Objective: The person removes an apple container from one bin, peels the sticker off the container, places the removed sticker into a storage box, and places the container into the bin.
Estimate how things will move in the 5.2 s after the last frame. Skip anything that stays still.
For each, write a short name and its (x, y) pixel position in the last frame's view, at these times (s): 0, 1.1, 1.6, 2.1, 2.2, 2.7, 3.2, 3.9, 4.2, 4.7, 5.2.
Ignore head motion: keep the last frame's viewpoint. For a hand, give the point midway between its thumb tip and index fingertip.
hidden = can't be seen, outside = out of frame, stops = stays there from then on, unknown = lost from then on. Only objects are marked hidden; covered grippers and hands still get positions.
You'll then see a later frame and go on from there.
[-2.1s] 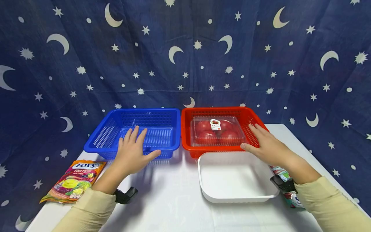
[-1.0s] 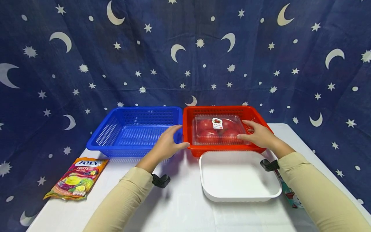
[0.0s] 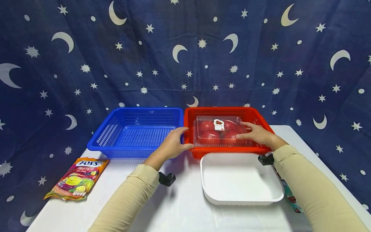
clear plastic container of red apples: (221, 131) (224, 129) (223, 129) (222, 130) (222, 129) (222, 129) (224, 126) (228, 121) (228, 119) (225, 121) (219, 124)
white sticker with apple picture: (219, 125) (219, 124) (219, 124) (217, 124) (218, 124) (218, 123) (220, 119) (223, 113) (223, 110) (221, 111) (213, 115)
right hand: (240, 129) (245, 120) (244, 122) (242, 122) (242, 123) (245, 123) (246, 121) (252, 117) (254, 116) (255, 117) (250, 119)

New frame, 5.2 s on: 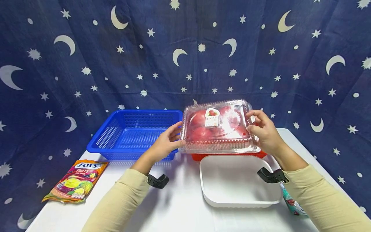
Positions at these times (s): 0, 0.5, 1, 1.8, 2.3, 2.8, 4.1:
clear plastic container of red apples: (218, 126) (210, 131) (205, 136) (190, 148) (173, 161) (160, 173) (149, 189)
white sticker with apple picture: (212, 117) (207, 121) (204, 127) (189, 138) (173, 149) (158, 161) (148, 178)
left hand: (186, 132) (179, 134) (174, 138) (157, 148) (138, 160) (122, 172) (114, 190)
right hand: (248, 122) (241, 129) (236, 134) (220, 147) (206, 159) (192, 170) (177, 188)

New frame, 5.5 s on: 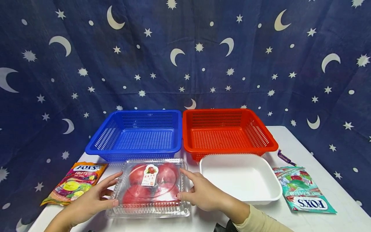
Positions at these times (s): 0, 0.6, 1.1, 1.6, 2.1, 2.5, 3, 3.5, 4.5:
left hand: (119, 187) (120, 185) (121, 183) (127, 180) (131, 180) (131, 181) unknown
right hand: (178, 182) (179, 181) (180, 180) (169, 178) (153, 181) (151, 181) stops

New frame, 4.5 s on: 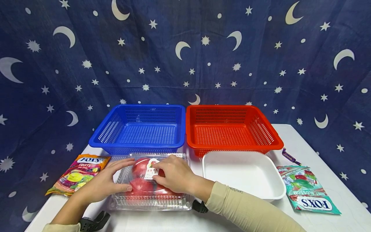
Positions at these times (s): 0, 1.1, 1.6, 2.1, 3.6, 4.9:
white sticker with apple picture: (151, 169) (151, 169) (151, 170) (151, 169) (161, 157) (217, 153)
right hand: (153, 173) (154, 174) (152, 175) (153, 176) (166, 160) (223, 163)

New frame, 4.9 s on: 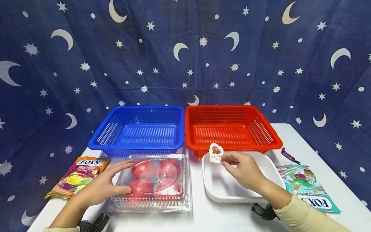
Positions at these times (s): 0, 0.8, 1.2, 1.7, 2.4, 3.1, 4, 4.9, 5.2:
clear plastic container of red apples: (153, 182) (153, 182) (153, 182) (153, 182) (153, 182) (153, 182) (147, 184) stops
white sticker with apple picture: (216, 153) (224, 167) (223, 173) (225, 175) stops
left hand: (134, 177) (134, 177) (134, 178) (134, 177) (130, 174) (124, 175) (117, 179) (116, 180) (112, 173)
right hand: (223, 163) (229, 175) (229, 179) (229, 177) (221, 174) (191, 181) (176, 186) stops

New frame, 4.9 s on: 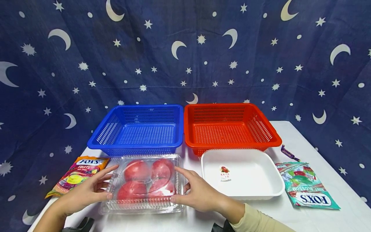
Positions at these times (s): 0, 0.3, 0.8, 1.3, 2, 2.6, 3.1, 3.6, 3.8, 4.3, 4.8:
clear plastic container of red apples: (144, 183) (144, 183) (145, 183) (145, 183) (146, 185) (147, 188) (150, 192) (152, 158) (156, 138) (154, 120) (146, 121)
left hand: (115, 179) (111, 172) (103, 154) (101, 146) (101, 142) stops
right hand: (173, 184) (173, 184) (171, 176) (170, 173) (171, 175) (176, 177) (179, 178) (189, 144) (192, 128) (182, 110) (169, 109)

